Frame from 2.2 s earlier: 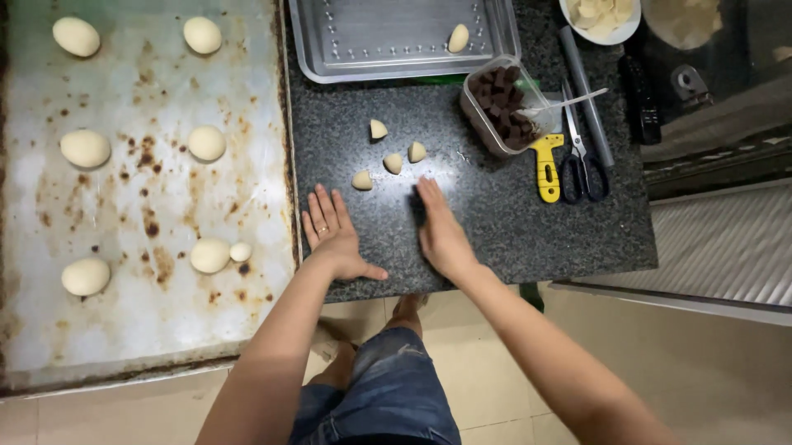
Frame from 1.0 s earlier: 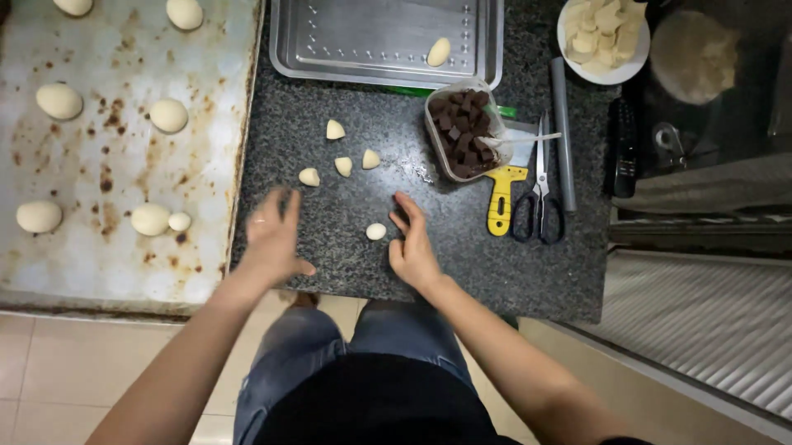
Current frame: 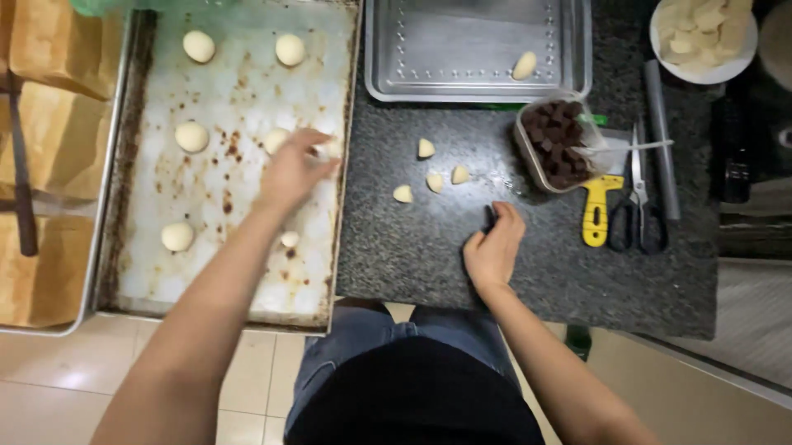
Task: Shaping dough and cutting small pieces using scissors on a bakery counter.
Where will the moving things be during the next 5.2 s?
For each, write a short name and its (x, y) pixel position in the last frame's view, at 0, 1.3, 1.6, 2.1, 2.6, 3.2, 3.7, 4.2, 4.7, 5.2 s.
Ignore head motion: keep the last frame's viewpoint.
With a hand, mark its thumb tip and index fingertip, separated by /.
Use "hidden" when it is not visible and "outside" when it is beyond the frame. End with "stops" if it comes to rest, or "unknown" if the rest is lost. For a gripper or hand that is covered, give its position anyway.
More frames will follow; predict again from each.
small dough ball: (329, 150) (298, 146) stops
left hand: (332, 165)/(326, 142) (388, 242)/(380, 176) stops
right hand: (483, 237)/(493, 203) (453, 201)/(463, 177) (467, 189)/(464, 174) (461, 222)/(454, 182) (464, 246)/(442, 206) (478, 211)/(462, 171) (460, 202)/(452, 155) (454, 214)/(440, 176) (457, 241)/(442, 198) (466, 240)/(450, 198)

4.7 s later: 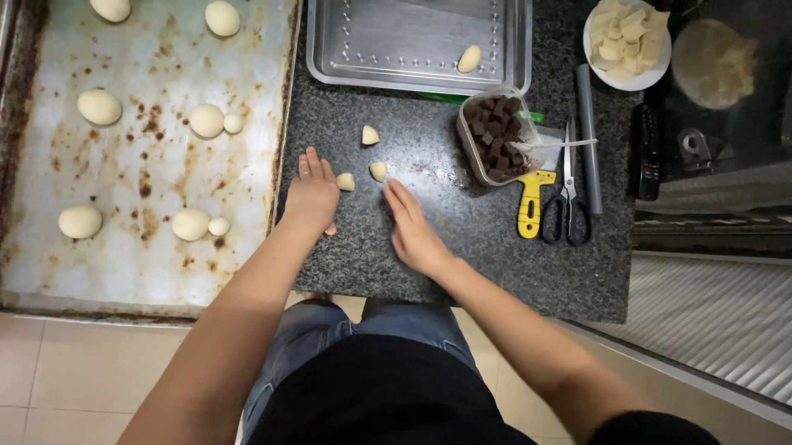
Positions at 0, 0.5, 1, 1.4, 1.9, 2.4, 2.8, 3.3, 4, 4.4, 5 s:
small dough piece: hidden hidden hidden (407, 220) (400, 222) (227, 28) (253, 21) (242, 25) stops
small dough piece: (377, 171) (377, 171) (377, 171) (377, 171) (377, 171) (377, 171) (377, 171) (377, 171) (381, 176) (405, 222) hidden
left hand: (325, 234)/(321, 162) (325, 232)/(322, 161) (326, 234)/(322, 161) (351, 208)/(351, 178) (399, 233)/(401, 217) (239, 46)/(227, 19) (259, 39)/(258, 16) (244, 39)/(248, 21) (352, 248)/(329, 169) (357, 252)/(328, 165) (359, 254)/(329, 165)
right hand: (400, 231)/(386, 188) (409, 231)/(395, 188) (417, 210)/(409, 164) (421, 220)/(424, 172) (420, 177)/(410, 149) (403, 170)/(405, 144) (401, 170)/(403, 144) (402, 169)/(403, 144) (363, 184)/(379, 159) (395, 218)/(403, 216) (420, 202)/(402, 161)

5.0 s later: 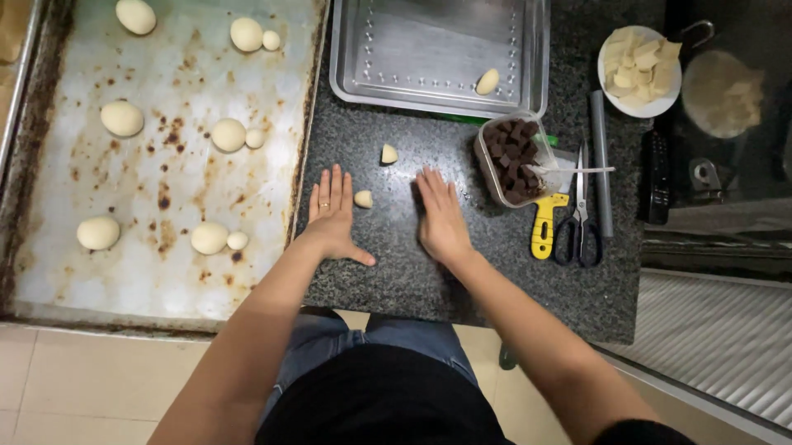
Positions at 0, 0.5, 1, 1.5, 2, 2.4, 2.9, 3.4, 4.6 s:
left hand: (371, 265)/(344, 176) (372, 265)/(347, 177) (371, 267)/(346, 178) (371, 265)/(346, 177) (371, 265)/(344, 177) (371, 265)/(344, 177) (370, 263)/(343, 175) (372, 262)/(343, 175) (408, 243)/(411, 229)
right hand: (434, 214)/(418, 174) (427, 194)/(414, 155) (418, 196)/(406, 158) (406, 209)/(385, 178) (404, 224)/(392, 180) (403, 209)/(401, 165) (401, 224)/(390, 180) (406, 237)/(389, 202) (437, 242)/(438, 209)

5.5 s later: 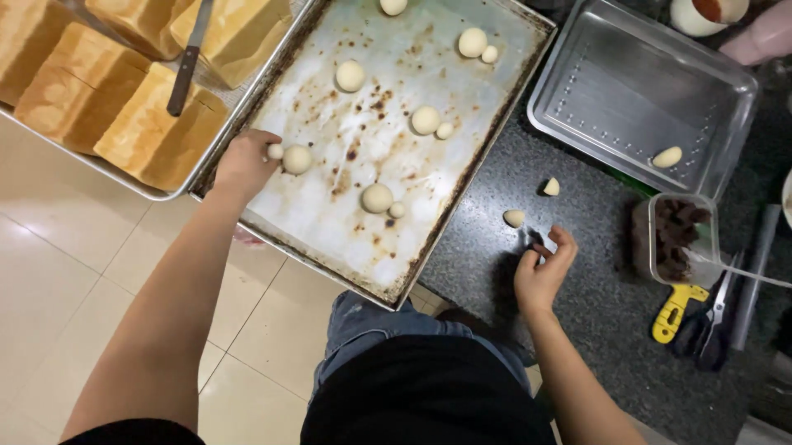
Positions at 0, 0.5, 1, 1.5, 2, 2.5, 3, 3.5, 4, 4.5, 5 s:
small dough piece: (275, 151) (277, 147) (299, 145) stops
left hand: (274, 162)/(279, 142) (270, 156)/(286, 137) (401, 197)/(415, 169) (483, 257)/(496, 199) (475, 269)/(487, 205) (474, 270)/(486, 205) stops
right hand: (534, 254)/(554, 229) (546, 272)/(563, 249) (547, 198)/(558, 177) (563, 272)/(567, 257) (551, 282)/(538, 245) (553, 278)/(547, 236) (566, 271)/(557, 231) (571, 259)/(567, 219) (570, 246)/(571, 211) (569, 236)/(573, 195) (566, 233)/(571, 193)

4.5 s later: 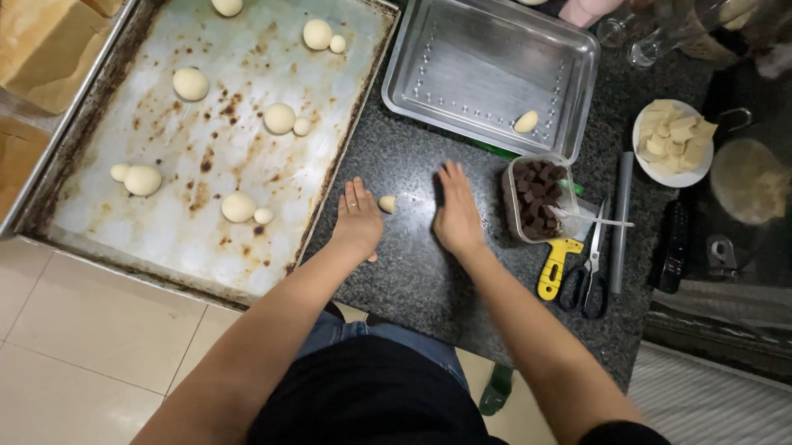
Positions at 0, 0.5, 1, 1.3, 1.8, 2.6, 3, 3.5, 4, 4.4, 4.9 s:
small dough piece: (418, 162) (418, 162) (418, 162) (418, 162) (434, 240) (223, 134) (180, 78) (193, 80) (185, 84) stops
left hand: (366, 261)/(367, 193) (365, 262)/(365, 192) (364, 263)/(365, 193) (363, 261)/(364, 193) (424, 244)/(446, 234) (228, 148)/(216, 121) (178, 90)/(180, 66) (192, 89)/(203, 75) (269, 174)/(274, 145) (379, 267)/(381, 204) (374, 276)/(381, 210)
right hand: (448, 208)/(440, 169) (445, 206)/(439, 166) (430, 206)/(429, 166) (412, 246)/(458, 201) (451, 262)/(476, 220) (416, 243)/(430, 211) (404, 241)/(417, 211) (396, 236)/(407, 210) (384, 208)/(395, 186) (450, 229)/(449, 222) (459, 254)/(447, 216)

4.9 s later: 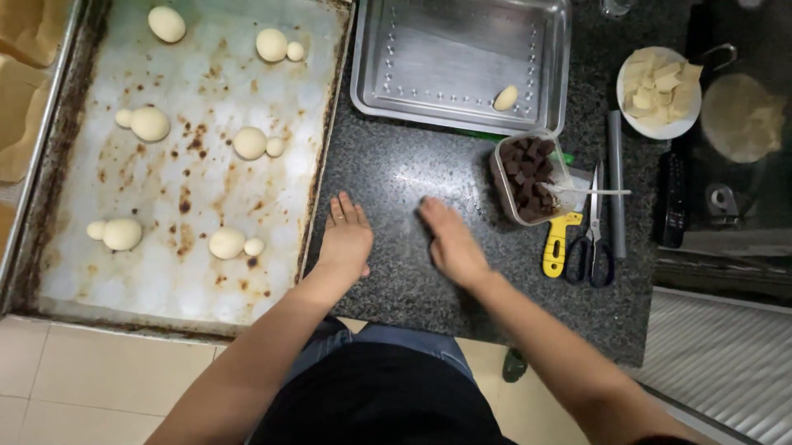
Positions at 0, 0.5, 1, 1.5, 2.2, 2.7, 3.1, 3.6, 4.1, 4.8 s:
small dough piece: hidden hidden hidden hidden hidden hidden hidden hidden (399, 218) (217, 89)
left hand: (359, 276)/(355, 208) (359, 271)/(357, 206) (360, 269)/(357, 204) (357, 269)/(355, 203) (355, 267)/(353, 201) (356, 267)/(354, 201) (356, 267)/(353, 201) (356, 249)/(352, 199) (384, 208)/(390, 204) (229, 100)/(214, 83)
right hand: (439, 240)/(420, 204) (446, 217)/(423, 185) (437, 204)/(412, 177) (439, 196)/(423, 160) (396, 214)/(378, 178) (399, 222)/(374, 186) (389, 206)/(372, 171) (373, 211)/(382, 163) (442, 223)/(444, 192) (392, 175)/(402, 165)

